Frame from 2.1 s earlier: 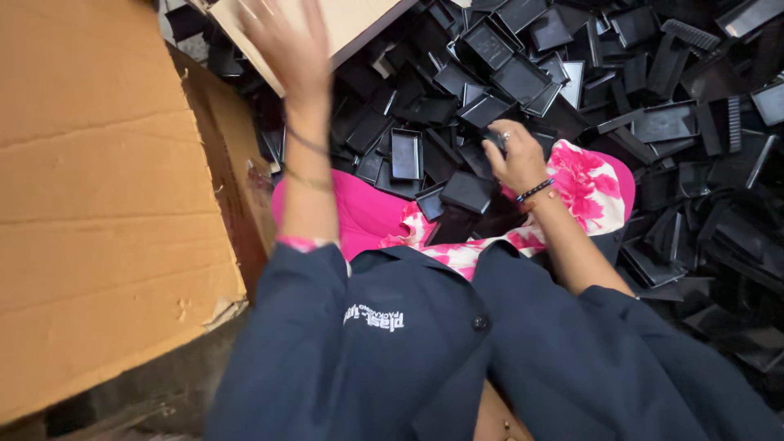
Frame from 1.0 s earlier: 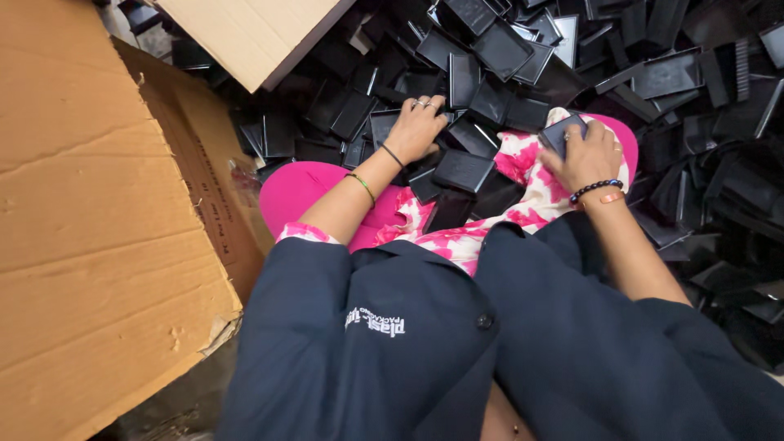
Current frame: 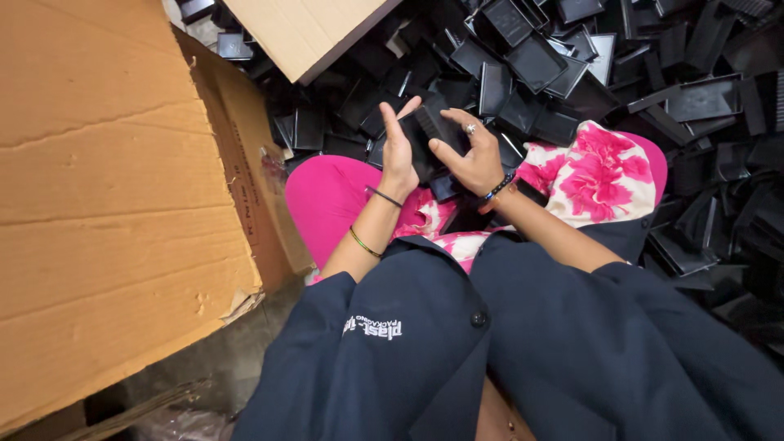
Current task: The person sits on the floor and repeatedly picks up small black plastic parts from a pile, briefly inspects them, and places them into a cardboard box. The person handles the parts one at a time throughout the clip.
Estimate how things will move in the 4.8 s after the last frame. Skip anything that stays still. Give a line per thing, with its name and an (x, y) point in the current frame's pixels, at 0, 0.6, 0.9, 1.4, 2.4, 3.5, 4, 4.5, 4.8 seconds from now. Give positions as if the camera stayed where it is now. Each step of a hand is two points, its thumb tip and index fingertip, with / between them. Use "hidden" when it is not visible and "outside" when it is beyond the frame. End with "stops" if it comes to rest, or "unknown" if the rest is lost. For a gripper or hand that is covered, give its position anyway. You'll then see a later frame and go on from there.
black plastic tray: (415, 145) (421, 146) (444, 151) hidden hidden hidden hidden hidden hidden
black ribbed plastic case half: hidden hidden hidden hidden (567, 123) (444, 139) (451, 140) (429, 137) (448, 132)
black plastic tray: hidden hidden hidden hidden (425, 95) (430, 145) (437, 153) (420, 139) (447, 146)
left hand: (384, 107)/(420, 96) (388, 102)/(416, 111) (448, 122)/(420, 124) outside (435, 110)/(445, 95) (405, 114)/(439, 106) (416, 108)/(440, 102) (392, 102)/(429, 117) (448, 134)/(425, 118)
right hand: (435, 147)/(447, 116) (434, 173)/(444, 138) (453, 167)/(461, 147) (504, 132)/(516, 112) (609, 139)/(600, 115) (436, 167)/(452, 128) (452, 147)/(460, 121) (436, 171)/(446, 133) (462, 160)/(466, 140)

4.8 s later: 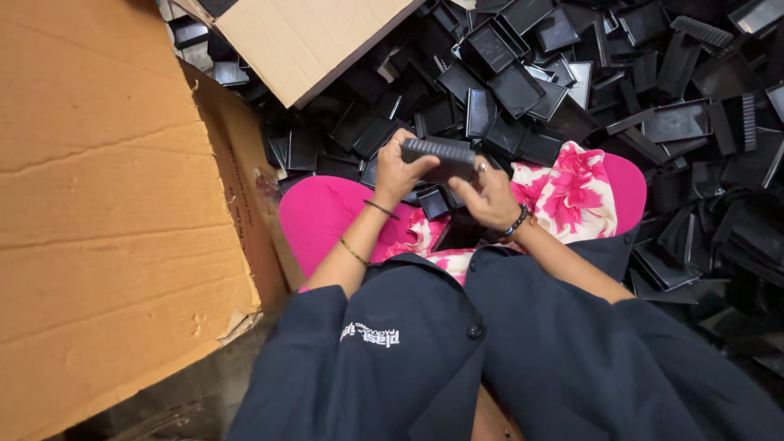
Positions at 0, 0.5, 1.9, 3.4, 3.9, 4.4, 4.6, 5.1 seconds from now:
black ribbed plastic case half: hidden hidden hidden hidden (458, 57) (508, 106) (580, 164) (561, 206)
black plastic tray: hidden hidden hidden hidden hidden (475, 48) (477, 48) (487, 61)
left hand: (440, 156)/(418, 141) (342, 16)/outside (383, 98)/(413, 81) unknown
right hand: (454, 181)/(457, 162) (516, 132)/(526, 113) (431, 155)/(442, 119) (500, 113)/(508, 94) (440, 72)/(456, 42) (541, 97)/(532, 97) (619, 141)/(613, 150) (562, 228)/(568, 196)

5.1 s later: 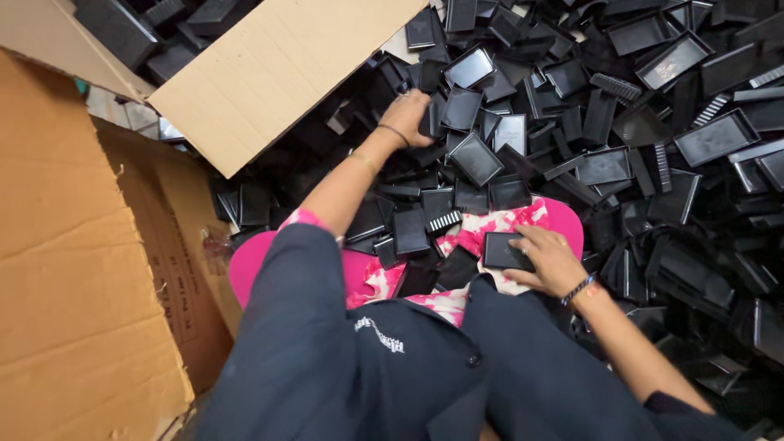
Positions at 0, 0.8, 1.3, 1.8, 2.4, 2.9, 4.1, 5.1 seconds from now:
black ribbed plastic case half: (508, 251) (386, 212) (344, 184) hidden hidden hidden hidden hidden
black plastic tray: (430, 118) (371, 220) (358, 200) hidden hidden hidden hidden hidden
black ribbed plastic case half: hidden hidden hidden hidden (479, 149) (393, 196) (378, 201) hidden
black plastic tray: hidden hidden hidden hidden (421, 154) (383, 199) (375, 208) hidden
left hand: (433, 136)/(432, 98) (344, 188)/(372, 171) (362, 185)/(340, 147) unknown
right hand: (511, 273)/(514, 242) (384, 234)/(390, 199) (411, 218)/(422, 183) (473, 195)/(484, 178) (468, 169)/(486, 137) (404, 214)/(412, 184) (383, 238)/(387, 203) (446, 213)/(459, 184)

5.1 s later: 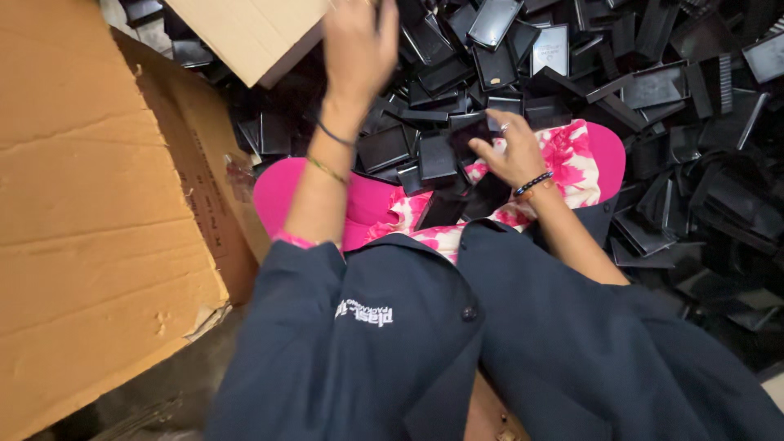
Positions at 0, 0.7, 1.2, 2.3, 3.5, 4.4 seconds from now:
black ribbed plastic case half: (472, 137) (489, 151) (486, 145) (418, 123) hidden hidden
black plastic tray: hidden hidden (418, 98) (403, 130) hidden hidden
right hand: (474, 141)/(490, 109) (483, 167)/(499, 150) (473, 167)/(492, 128) (412, 138)/(420, 101) (518, 103)/(527, 87) (448, 177)/(452, 126)

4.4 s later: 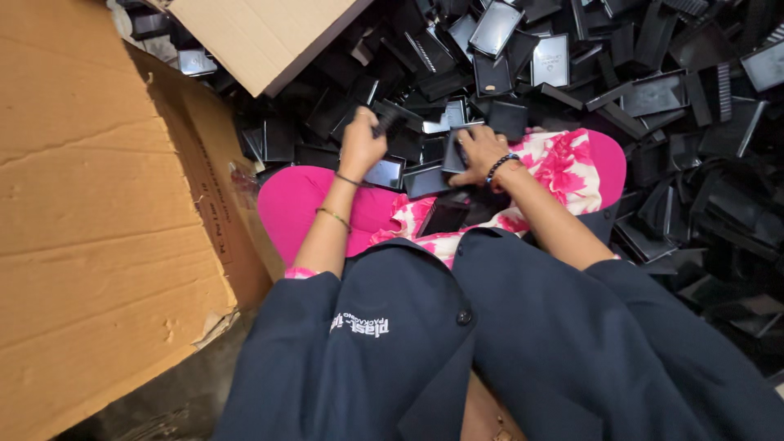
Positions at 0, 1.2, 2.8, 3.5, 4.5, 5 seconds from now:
black ribbed plastic case half: (459, 151) (431, 120) hidden hidden hidden hidden
black plastic tray: (383, 121) (409, 132) hidden hidden hidden hidden
black ribbed plastic case half: hidden hidden (502, 122) (485, 139) (415, 147) (412, 128)
black plastic tray: hidden hidden hidden (394, 126) (404, 153) (409, 141)
left hand: (381, 131)/(373, 118) (370, 99)/(410, 94) (380, 29)/(377, 14) (413, 122)/(414, 119) (386, 125)/(403, 116) (387, 118)/(393, 119)
right hand: (451, 184)/(455, 134) (424, 139)/(436, 106) (510, 117)/(518, 111) (479, 157)/(496, 122) (414, 163)/(418, 130) (424, 163)/(428, 144)

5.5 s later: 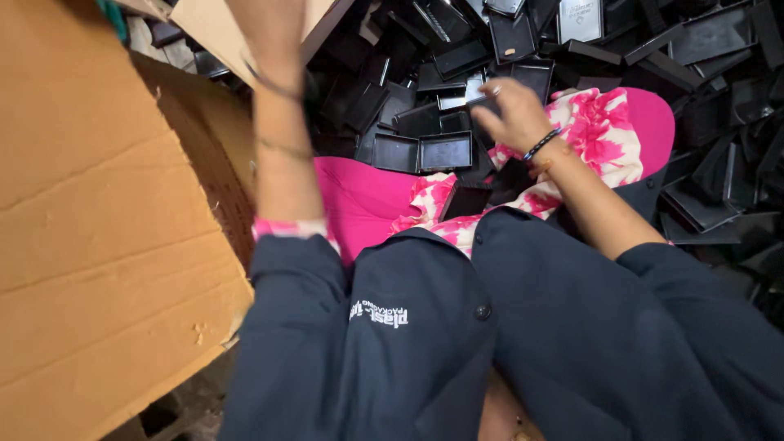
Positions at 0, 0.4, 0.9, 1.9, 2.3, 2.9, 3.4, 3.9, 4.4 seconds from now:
black ribbed plastic case half: hidden (424, 123) (601, 84) (441, 103) (437, 109) (438, 115) (443, 109) hidden hidden
black plastic tray: hidden hidden (416, 116) (406, 124) (426, 120) (428, 119) (438, 126) hidden hidden
black ribbed plastic case half: (530, 81) (530, 81) (530, 81) (530, 81) (530, 81) (530, 81) (530, 81) (527, 78) (513, 74)
left hand: outside (401, 161)/(404, 136) (423, 114)/(417, 102) (371, 80)/(413, 73) (399, 76)/(432, 71) (395, 78)/(433, 85) (431, 84)/(416, 96) outside (397, 98)/(395, 92)
right hand: (475, 111)/(479, 93) (441, 168)/(443, 137) (603, 115)/(611, 89) (430, 121)/(443, 84) (435, 128)/(442, 93) (433, 153)/(444, 102) (452, 143)/(452, 118) (491, 78)/(524, 67) (514, 80)/(526, 65)

